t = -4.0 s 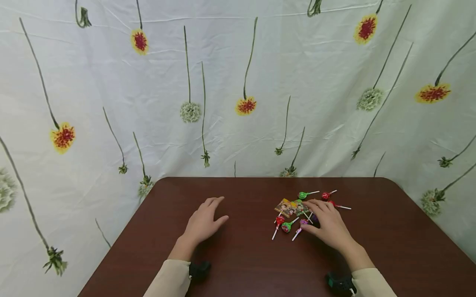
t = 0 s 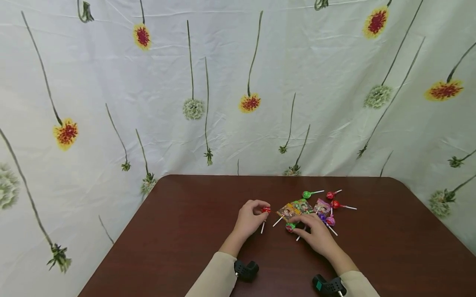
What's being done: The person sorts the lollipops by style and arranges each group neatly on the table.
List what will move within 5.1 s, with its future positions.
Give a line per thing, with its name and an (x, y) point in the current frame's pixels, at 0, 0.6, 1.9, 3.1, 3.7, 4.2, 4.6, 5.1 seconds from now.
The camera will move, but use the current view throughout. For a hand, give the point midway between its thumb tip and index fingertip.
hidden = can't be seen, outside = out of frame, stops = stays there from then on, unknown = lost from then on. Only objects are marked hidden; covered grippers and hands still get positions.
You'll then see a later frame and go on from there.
red round lollipop: (266, 212) (242, 209) (228, 212) stops
green round lollipop: (291, 227) (291, 227) (291, 227) (293, 217) (282, 215) (266, 214) (254, 214) (242, 214)
left hand: (260, 210) (235, 205) (220, 207) stops
right hand: (280, 225) (281, 225) (280, 226) (279, 216) (267, 215) (255, 209) (244, 210) (233, 210)

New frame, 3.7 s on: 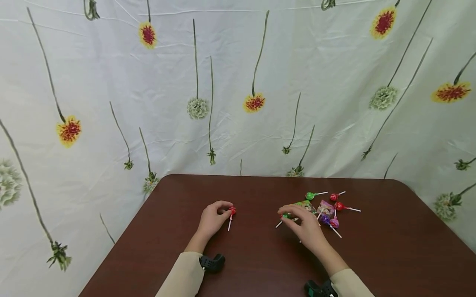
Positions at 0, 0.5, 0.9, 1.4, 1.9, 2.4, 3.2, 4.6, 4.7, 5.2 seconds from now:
green round lollipop: (286, 216) (269, 214) (257, 215) (245, 214) (241, 214) stops
right hand: (270, 216) (258, 210) (248, 211) (236, 210) (231, 209) (231, 207) (245, 208) (292, 211) (295, 211) (302, 217)

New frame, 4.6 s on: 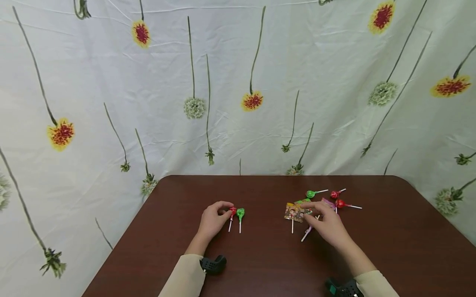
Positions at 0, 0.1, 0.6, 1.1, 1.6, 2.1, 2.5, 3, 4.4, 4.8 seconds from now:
pink round lollipop: (312, 225) (312, 225) (312, 225) (312, 224) (313, 225) (313, 225) (312, 224) (311, 220) (278, 212) (263, 217)
right hand: (292, 210) (296, 211) (303, 216) (301, 220) (302, 223) (302, 223) (303, 223) (300, 218) (267, 208) (254, 214)

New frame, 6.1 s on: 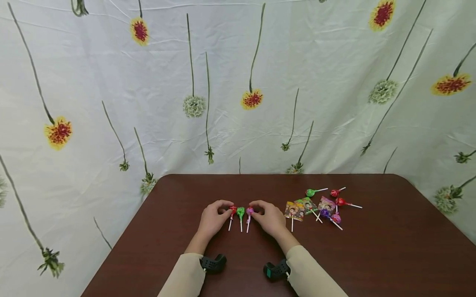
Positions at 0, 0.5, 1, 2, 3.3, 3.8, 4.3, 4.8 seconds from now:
right hand: (240, 208) (241, 209) (245, 211) (269, 213) (313, 205) (313, 210) stops

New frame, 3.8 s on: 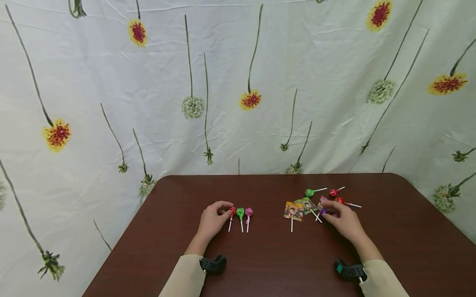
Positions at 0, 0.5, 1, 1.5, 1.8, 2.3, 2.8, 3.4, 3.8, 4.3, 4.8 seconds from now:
purple round lollipop: (324, 212) (324, 212) (325, 210) (322, 207) (317, 207) (308, 210) (299, 213) (281, 211) (271, 211) (262, 214) (258, 214)
right hand: (312, 210) (311, 211) (312, 209) (309, 205) (305, 205) (295, 209) (284, 213) (270, 209) (261, 209) (252, 212) (248, 212)

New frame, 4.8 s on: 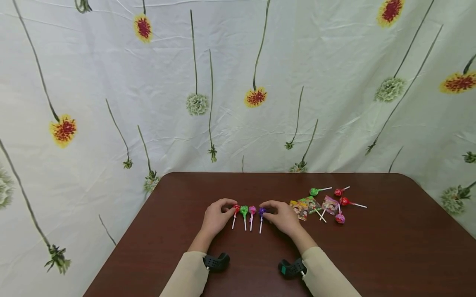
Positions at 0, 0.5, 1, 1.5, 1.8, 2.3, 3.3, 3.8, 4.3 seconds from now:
right hand: (252, 210) (251, 208) (252, 209) (255, 208) (264, 207) (288, 204) (320, 205) (324, 211) (325, 215)

